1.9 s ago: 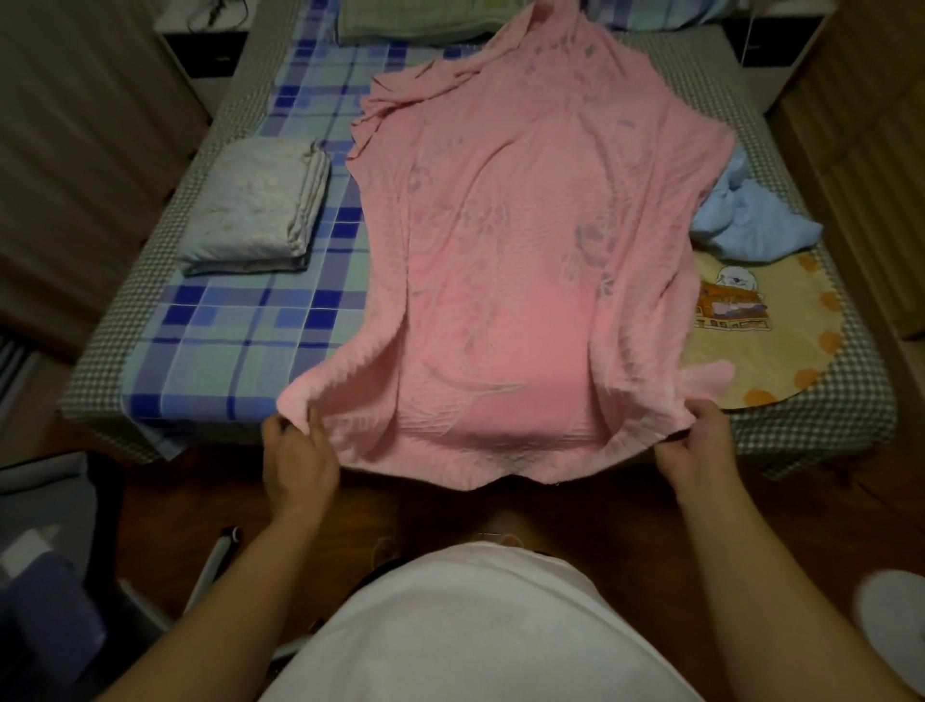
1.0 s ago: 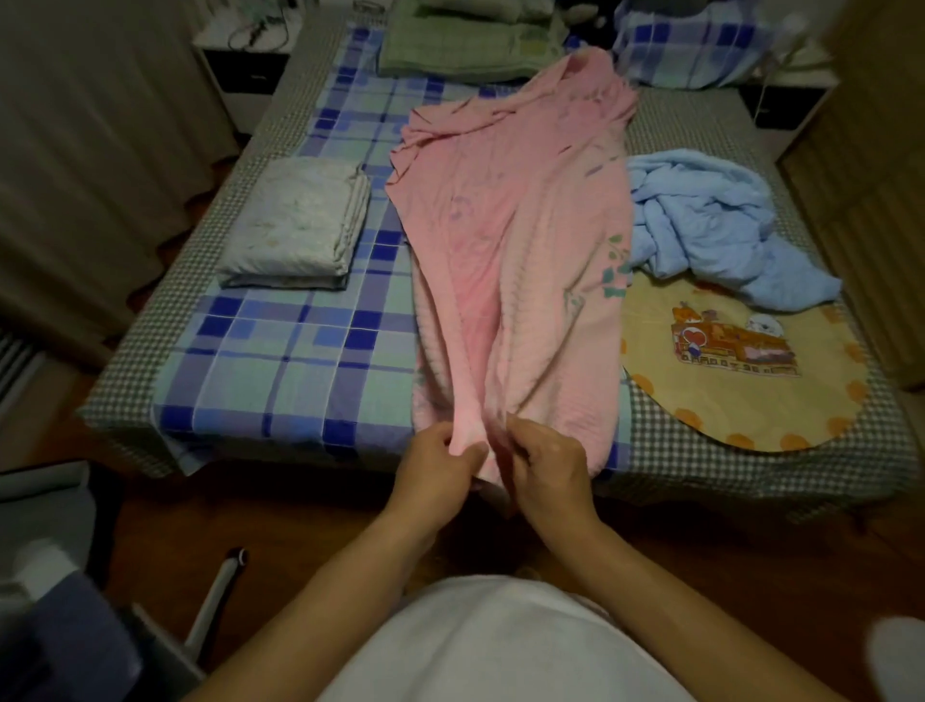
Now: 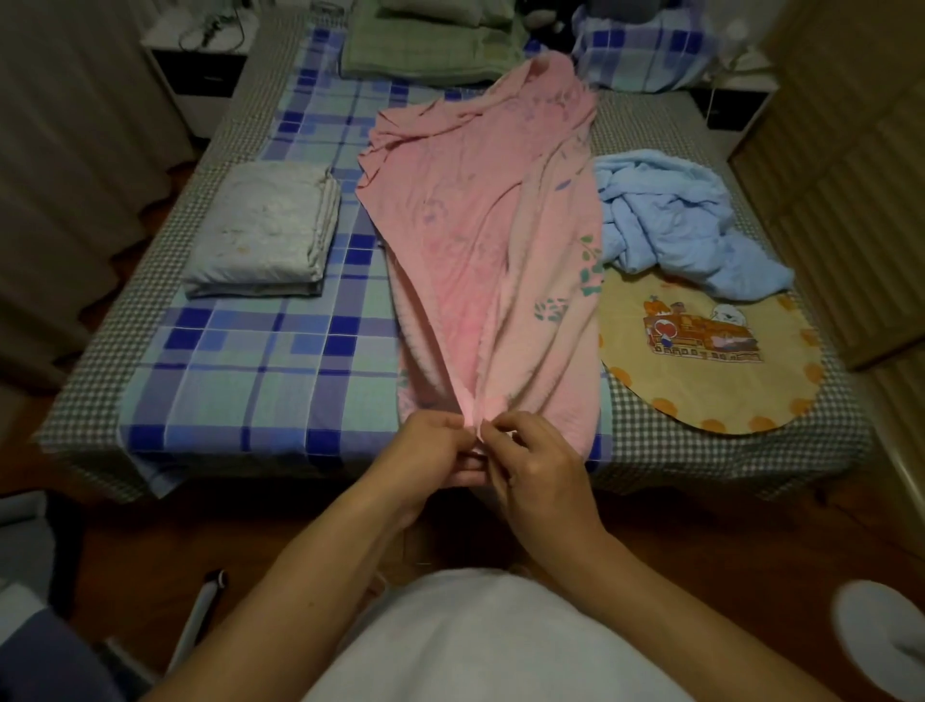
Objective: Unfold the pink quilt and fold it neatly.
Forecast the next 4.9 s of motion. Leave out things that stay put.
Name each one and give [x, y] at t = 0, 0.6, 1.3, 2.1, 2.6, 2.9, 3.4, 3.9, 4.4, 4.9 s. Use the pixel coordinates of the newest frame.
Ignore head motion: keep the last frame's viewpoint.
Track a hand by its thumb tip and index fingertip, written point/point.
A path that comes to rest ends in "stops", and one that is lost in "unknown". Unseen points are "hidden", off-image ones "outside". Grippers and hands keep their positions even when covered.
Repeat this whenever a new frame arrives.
pink floral quilt: [488, 258] [504, 259] [578, 236] [514, 201] [565, 199] [562, 163] [656, 108] [668, 139] [664, 166] [809, 86]
left hand: [472, 441]/[494, 438] [489, 412]/[495, 436] [548, 381]/[552, 413] [614, 235]/[596, 223] [567, 152]/[550, 182] [534, 112]/[517, 139] [549, 67]/[530, 103] [528, 128]/[532, 138] outside outside
right hand: [490, 450]/[484, 422] [486, 473]/[484, 435] [540, 411]/[546, 383] [748, 205]/[740, 191] outside outside outside outside outside/[921, 7] outside

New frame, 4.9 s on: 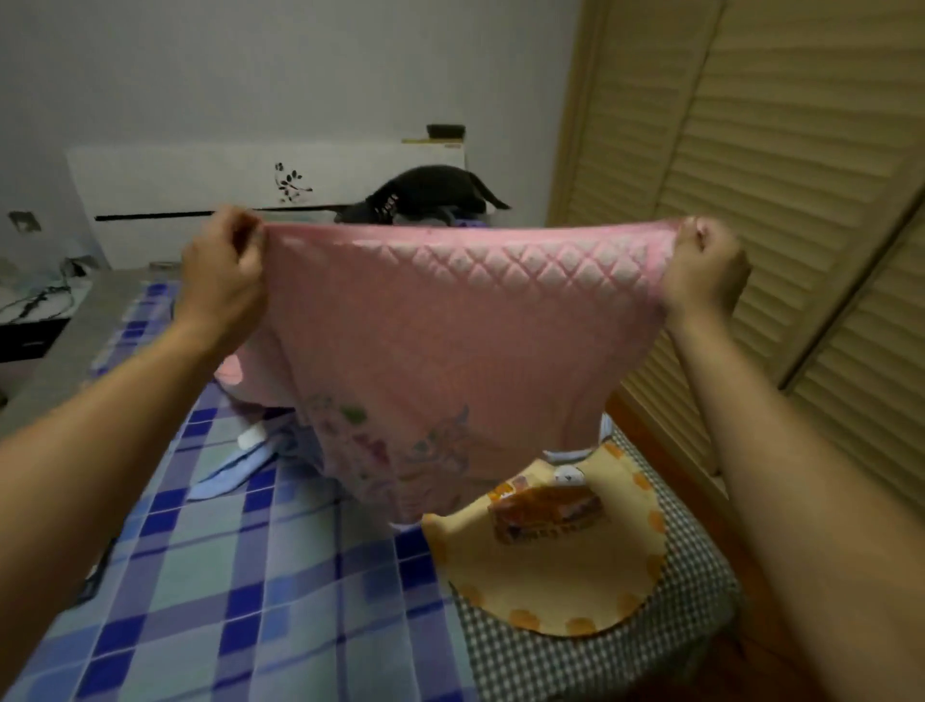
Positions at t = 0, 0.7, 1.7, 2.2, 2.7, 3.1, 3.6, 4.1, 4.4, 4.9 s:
pink floral quilt: [441, 355] [376, 515] [255, 411] [265, 431] [261, 445] [232, 430] [235, 429] [263, 428] [300, 428] [326, 441]
left hand: [265, 230]/[273, 241] [337, 634]/[323, 655] [323, 504]/[330, 483] [319, 588]/[347, 581] [291, 550]/[323, 521] [332, 523]/[330, 505] [318, 510]/[330, 493] [313, 491]/[315, 496] [317, 491]/[320, 487] [270, 445]/[263, 457]
right hand: [693, 224]/[677, 249] [625, 539]/[616, 550] [400, 498]/[391, 479] [382, 458]/[379, 447] [354, 503]/[355, 502] [353, 494]/[351, 490] [368, 479]/[367, 472] [430, 430]/[419, 415] [443, 368]/[428, 355] [490, 303]/[499, 302]

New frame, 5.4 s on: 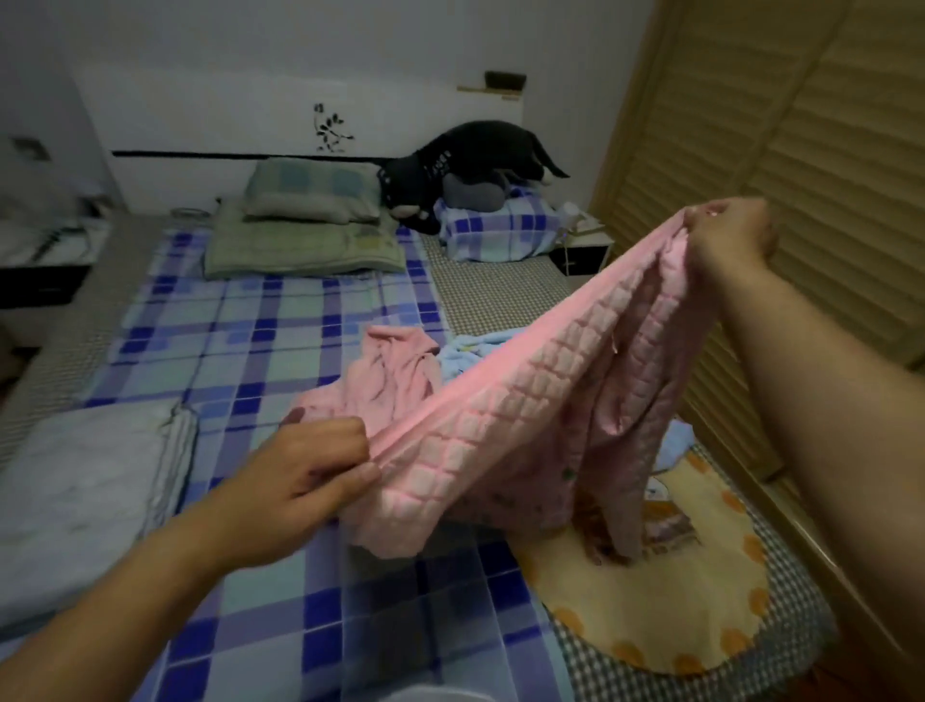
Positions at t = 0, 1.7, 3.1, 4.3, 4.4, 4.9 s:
pink floral quilt: [520, 420] [600, 482] [593, 465] [524, 511] [526, 509] [491, 501]
left hand: [377, 464]/[353, 492] [454, 535]/[454, 537] [337, 303]/[323, 298] [432, 685]/[424, 678] [426, 676]/[425, 666] [463, 663]/[476, 657]
right hand: [698, 213]/[691, 212] [723, 329]/[714, 325] [732, 313]/[732, 316] [702, 598]/[711, 592] [707, 585]/[715, 584] [553, 533]/[530, 523]

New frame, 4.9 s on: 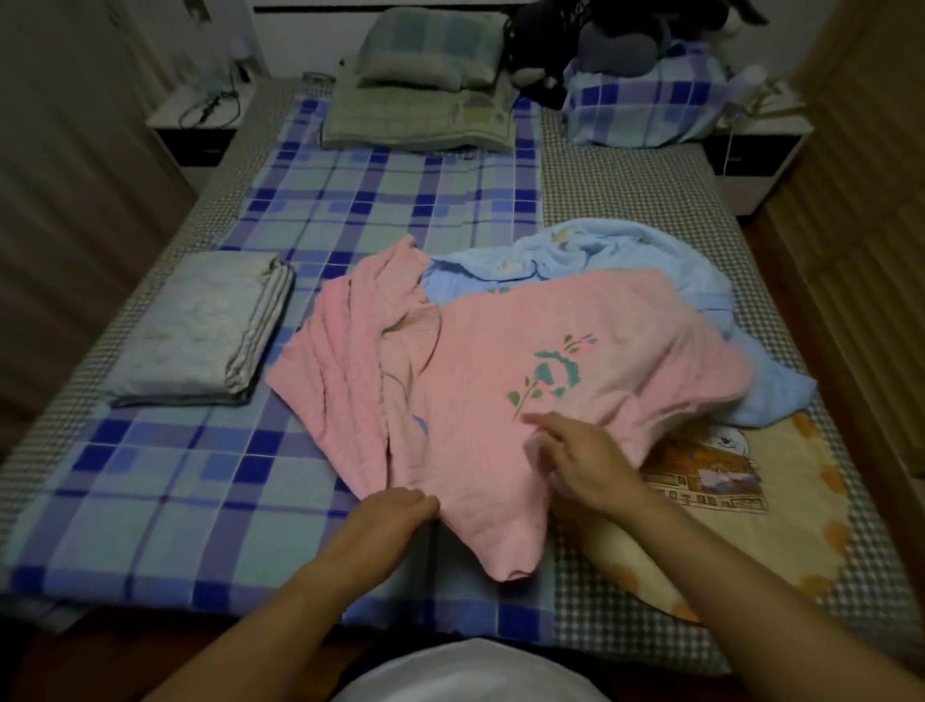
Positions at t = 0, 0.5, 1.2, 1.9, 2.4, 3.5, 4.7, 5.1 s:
pink floral quilt: [484, 391] [380, 381] [350, 351] [354, 343] [372, 347] [375, 361] outside outside
left hand: [416, 520]/[431, 520] [394, 462]/[393, 465] [322, 407]/[329, 402] [344, 407]/[343, 398] [302, 394]/[310, 409] [247, 404]/[257, 387] outside outside
right hand: [541, 437]/[525, 423] [378, 493]/[384, 470] [471, 368]/[424, 340] [408, 289]/[380, 278] [506, 198]/[500, 186] [529, 191]/[534, 183] outside [832, 48]/[828, 67]

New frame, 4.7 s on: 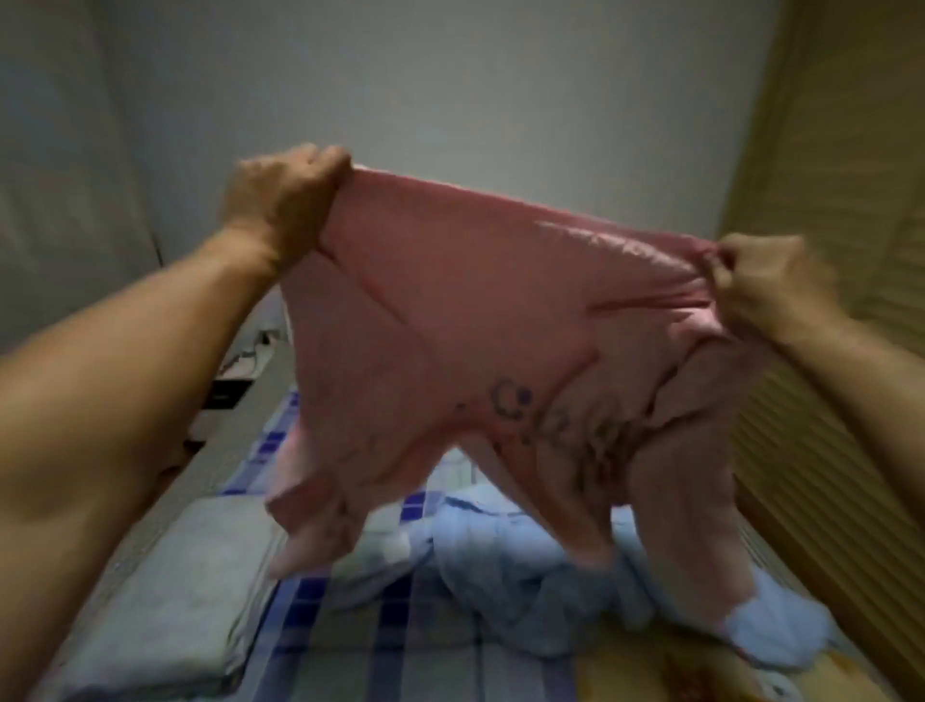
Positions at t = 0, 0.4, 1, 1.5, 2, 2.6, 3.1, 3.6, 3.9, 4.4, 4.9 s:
pink floral quilt: [513, 355] [558, 387] outside outside outside [393, 684] outside [421, 669] [436, 682] [424, 687] outside
left hand: [327, 172]/[323, 169] [336, 337]/[341, 326] outside outside outside [238, 601]/[232, 591] outside outside outside outside outside
right hand: [699, 247]/[718, 253] [757, 412]/[754, 412] outside outside/[676, 679] outside outside outside [481, 696]/[532, 697] [546, 596]/[585, 636] [541, 592]/[565, 622] outside

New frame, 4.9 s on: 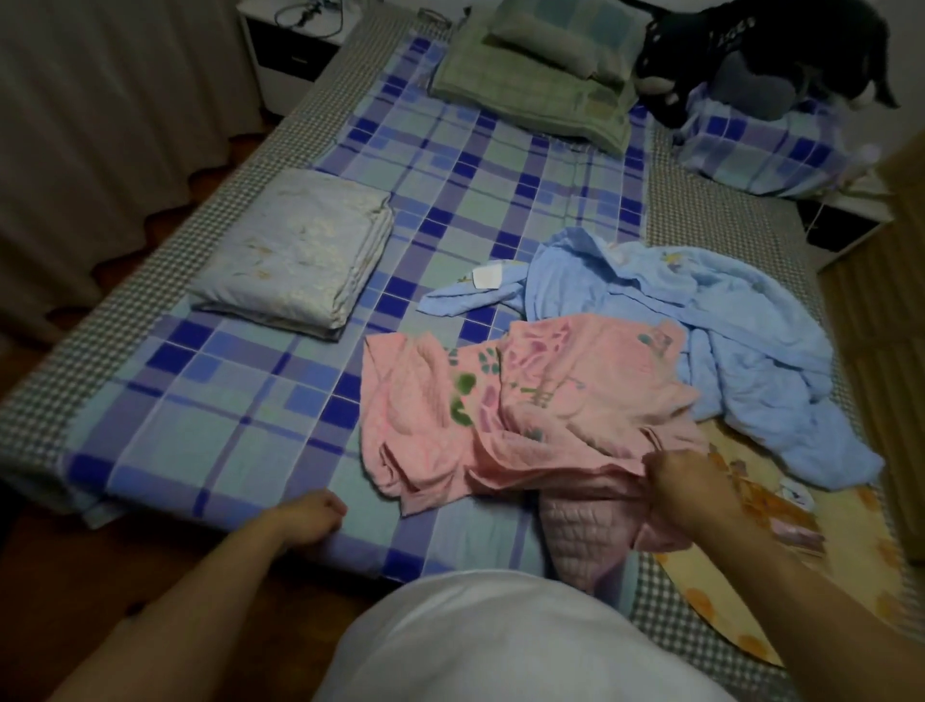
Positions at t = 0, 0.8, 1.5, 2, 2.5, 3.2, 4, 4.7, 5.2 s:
pink floral quilt: [535, 420] [516, 428] [524, 424] [545, 470] [587, 500] outside [568, 410] [475, 321] [472, 432]
left hand: [331, 519]/[343, 521] [389, 484]/[387, 494] [391, 472]/[372, 505] [329, 607]/[333, 611] [400, 640]/[406, 645] outside [351, 450]/[360, 453] [164, 416]/[179, 412] [190, 566]/[195, 571]
right hand: [627, 467]/[656, 483] [661, 514]/[691, 541] [692, 490]/[714, 499] [735, 600]/[720, 567] [700, 608]/[691, 583] outside [667, 511]/[661, 495] [606, 478]/[615, 451] [561, 545]/[550, 521]

